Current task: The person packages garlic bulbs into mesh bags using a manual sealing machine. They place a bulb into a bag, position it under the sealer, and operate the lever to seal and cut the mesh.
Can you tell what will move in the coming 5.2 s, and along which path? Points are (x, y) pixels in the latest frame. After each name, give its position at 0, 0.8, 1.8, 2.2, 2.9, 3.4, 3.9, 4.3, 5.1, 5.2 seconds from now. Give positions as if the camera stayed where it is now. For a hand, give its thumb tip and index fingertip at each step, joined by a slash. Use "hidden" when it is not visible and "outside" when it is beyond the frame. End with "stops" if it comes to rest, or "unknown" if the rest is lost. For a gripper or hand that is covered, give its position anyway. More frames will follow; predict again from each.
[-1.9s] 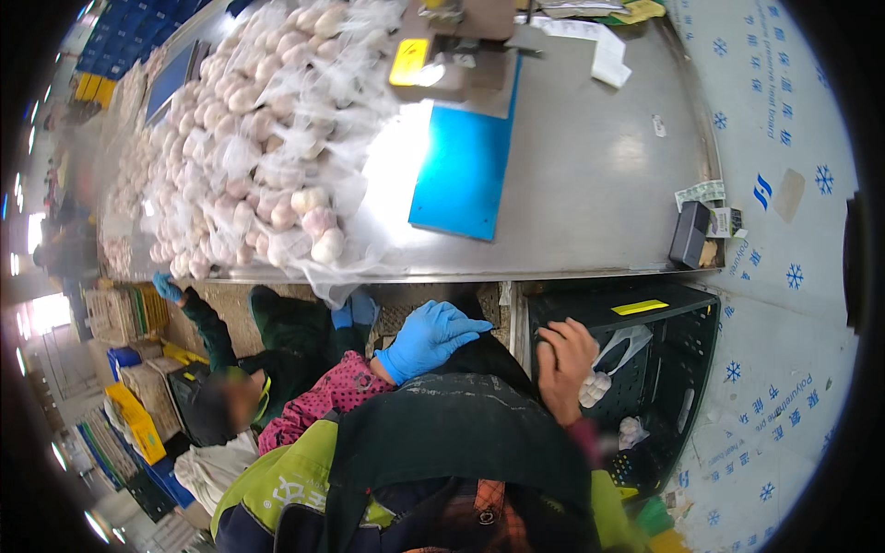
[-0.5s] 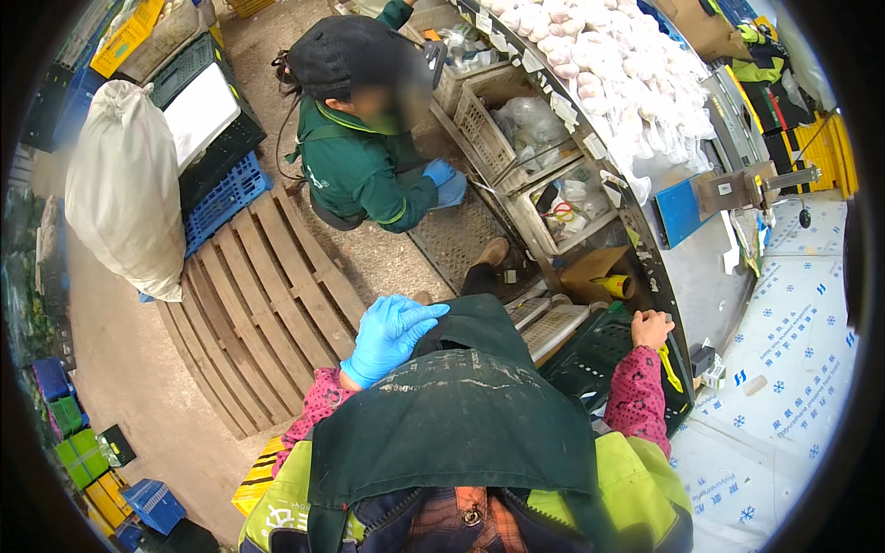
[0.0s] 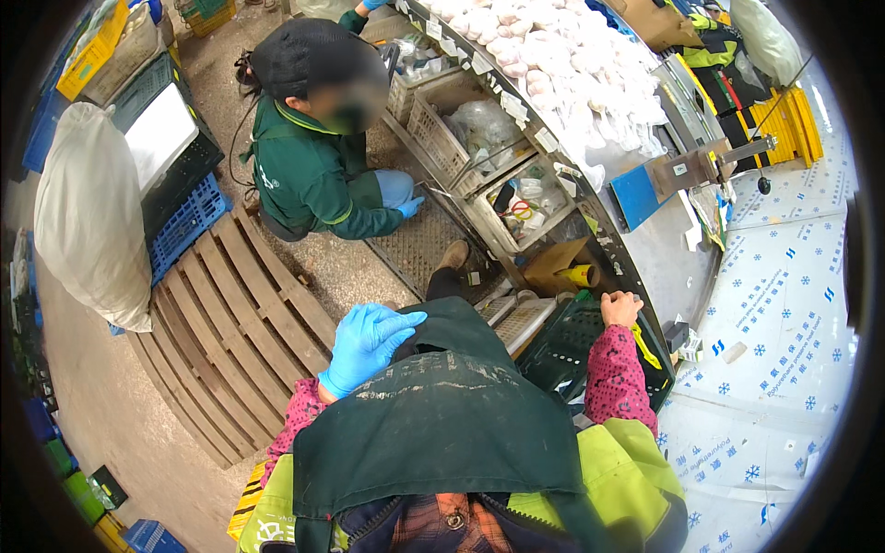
left hand: (409, 335)/(420, 315) (411, 318)/(419, 294) (439, 306)/(455, 287) (434, 321)/(449, 301) (428, 331)/(439, 311) (447, 324)/(462, 306) (449, 321)/(463, 304) (445, 322)/(459, 304) (449, 325)/(466, 307) (451, 326)/(468, 308)

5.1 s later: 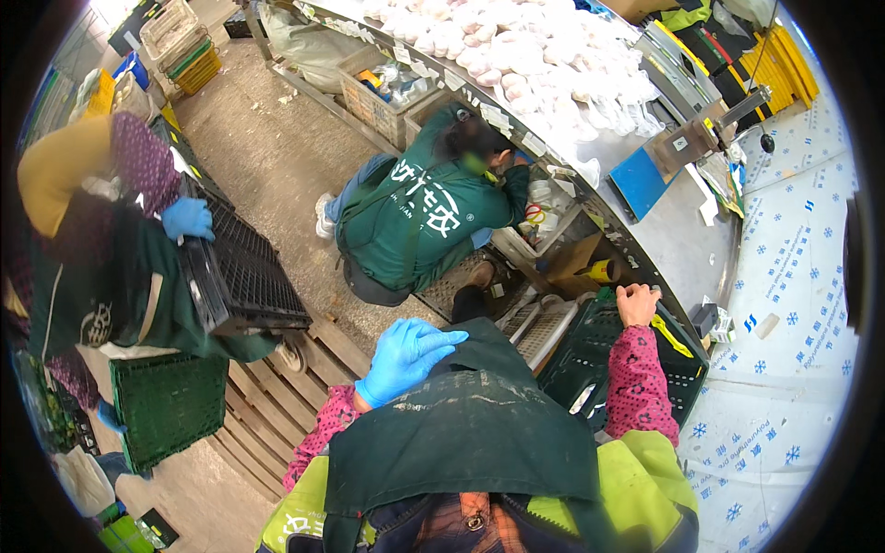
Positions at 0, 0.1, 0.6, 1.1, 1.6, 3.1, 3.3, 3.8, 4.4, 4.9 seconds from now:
left hand: (450, 353)/(463, 334) (452, 354)/(465, 335) (467, 353)/(481, 334) (477, 331)/(489, 316) (455, 321)/(464, 309) (447, 332)/(463, 319) (450, 335)/(466, 322) stops
right hand: (623, 289)/(629, 293) (622, 289)/(627, 293) (623, 291)/(628, 295) (626, 285)/(633, 290) (633, 276)/(643, 271) (618, 287)/(623, 293) stops

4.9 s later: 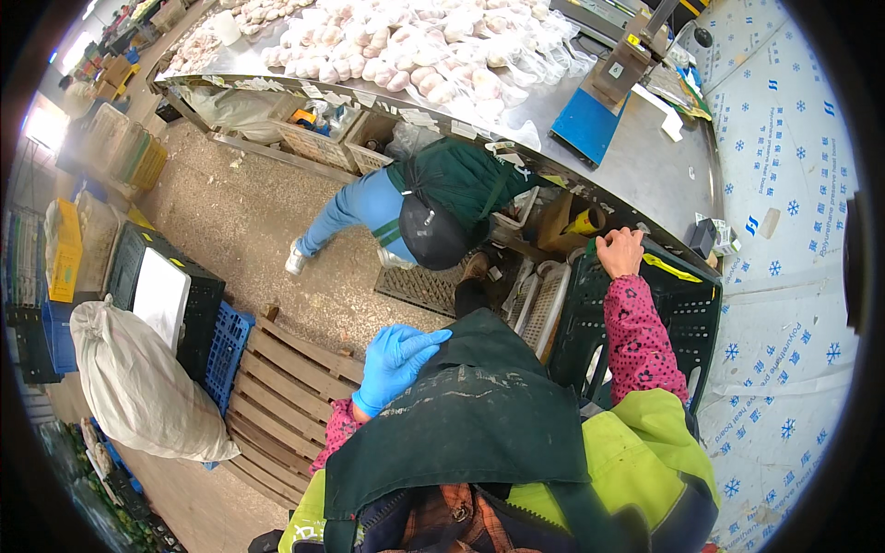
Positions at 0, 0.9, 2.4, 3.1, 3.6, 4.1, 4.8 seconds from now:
left hand: (436, 351)/(445, 334) (439, 354)/(447, 335) (459, 366)/(468, 349) (456, 363)/(463, 343) (455, 353)/(463, 337) (457, 274)/(465, 259) (491, 127)/(508, 120)

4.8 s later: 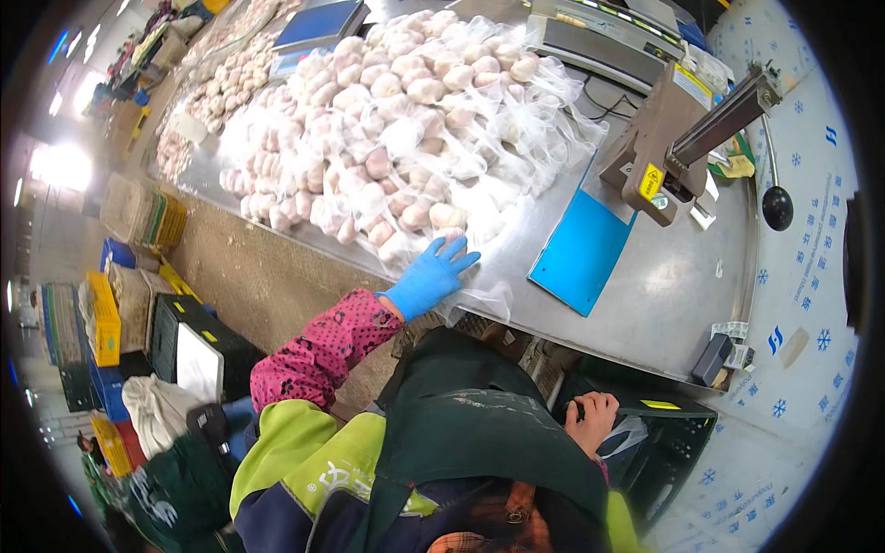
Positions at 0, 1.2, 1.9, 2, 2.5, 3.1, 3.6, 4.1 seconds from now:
sealer lever with black knob: (777, 207) (777, 207) (777, 207) (777, 207) (777, 207) (709, 309) (776, 206) (776, 206)
mesh bag of garlic: (422, 250) (517, 306) (645, 356) (653, 349) (672, 204) (664, 210) (720, 401) hidden
left hand: (456, 278)/(477, 263) (537, 232)/(527, 257) (656, 304)/(653, 306) (672, 296)/(669, 301) (676, 177)/(677, 185) (664, 167)/(670, 177) (686, 329)/(714, 328) (372, 81)/(375, 73)
right hand: (575, 405)/(581, 401) (560, 270)/(524, 275) (600, 318)/(601, 286) (617, 305)/(620, 277) (753, 243)/(725, 224) (689, 281)/(664, 277) (719, 379)/(714, 365) (662, 446)/(660, 437)

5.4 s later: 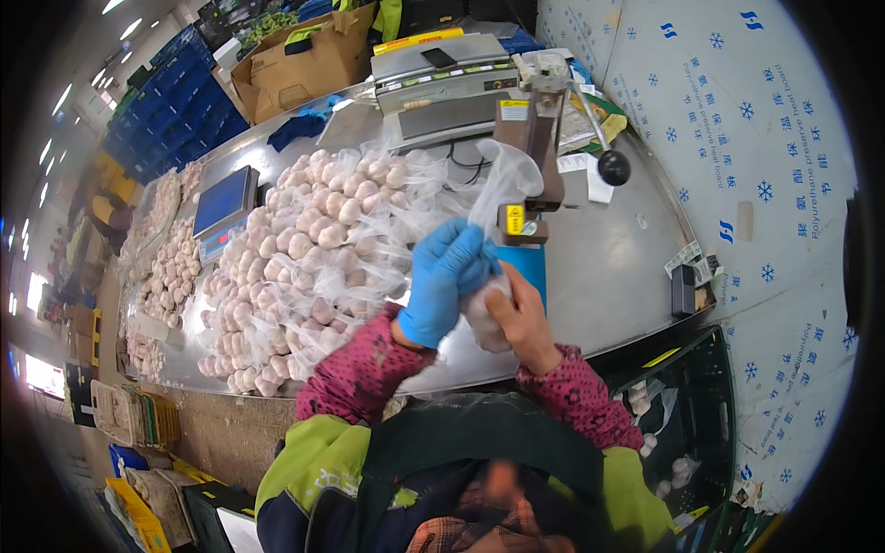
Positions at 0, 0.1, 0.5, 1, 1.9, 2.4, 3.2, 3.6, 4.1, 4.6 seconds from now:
sealer lever with black knob: (613, 167) (613, 167) (613, 167) (603, 296) (611, 166) (611, 166) (611, 166) (611, 166) (611, 160) (579, 322)
mesh bag of garlic: (487, 304) (532, 300) (560, 236) (530, 219) (692, 343) hidden hidden hidden hidden hidden
mesh bag of garlic: hidden hidden hidden hidden hidden (348, 174) (459, 286) (570, 261) (502, 201) (536, 205)
left hand: (468, 226)/(478, 237) (516, 233)/(524, 247) (576, 216)/(572, 217) (536, 189)/(541, 196) (474, 219)/(479, 207) (366, 164)/(356, 161) (439, 215)/(435, 235) (592, 235)/(596, 239) (504, 172)/(514, 178) (548, 189)/(553, 192)
right hand: (489, 298)/(490, 260) (520, 310)/(526, 267) (583, 251)/(590, 236) (610, 262)/(606, 283) (706, 353)/(697, 343) (681, 385)/(678, 374) (462, 327)/(468, 262) (552, 282)/(571, 250) (617, 133)/(596, 151) (600, 298)/(591, 317)

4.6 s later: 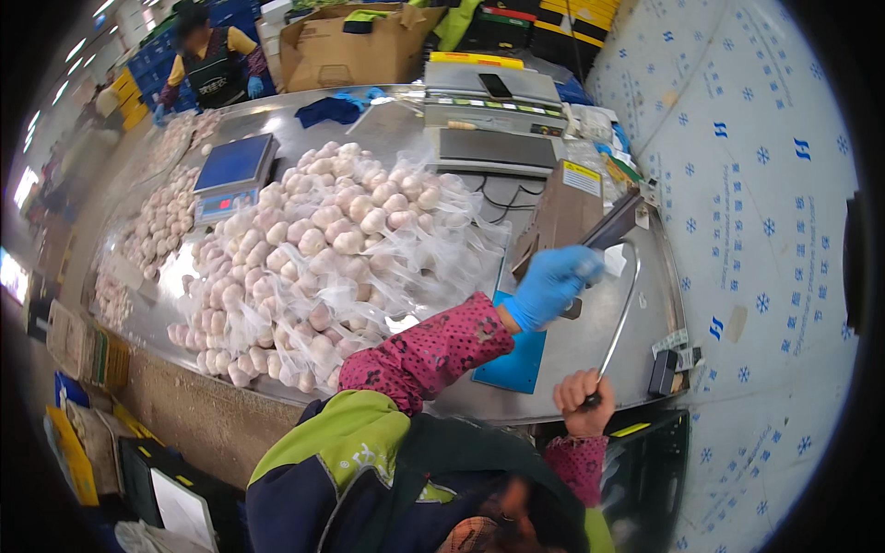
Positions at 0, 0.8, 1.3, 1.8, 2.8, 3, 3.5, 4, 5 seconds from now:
sealer lever with black knob: (589, 398) (666, 276) (666, 276) (666, 276) (666, 276) (666, 276) (668, 282) (584, 400) (672, 274)
mesh bag of garlic: hidden hidden (280, 221) (342, 254) (597, 339) (585, 308) (582, 279) (566, 287) hidden
left hand: (593, 269)/(598, 273) (321, 252)/(332, 240) (294, 234)/(298, 228) (307, 182)/(320, 197) (629, 317)/(630, 321) (598, 302)/(603, 303) (578, 272)/(580, 273) (585, 286)/(591, 281) (267, 255)/(275, 239)
right hand: (604, 375)/(591, 390) (673, 468)/(669, 457) (638, 432)/(636, 419) (540, 364)/(521, 352) (587, 333)/(608, 314) (596, 316)/(598, 310) (671, 252)/(660, 273) (596, 376)/(588, 388) (659, 440)/(656, 426)

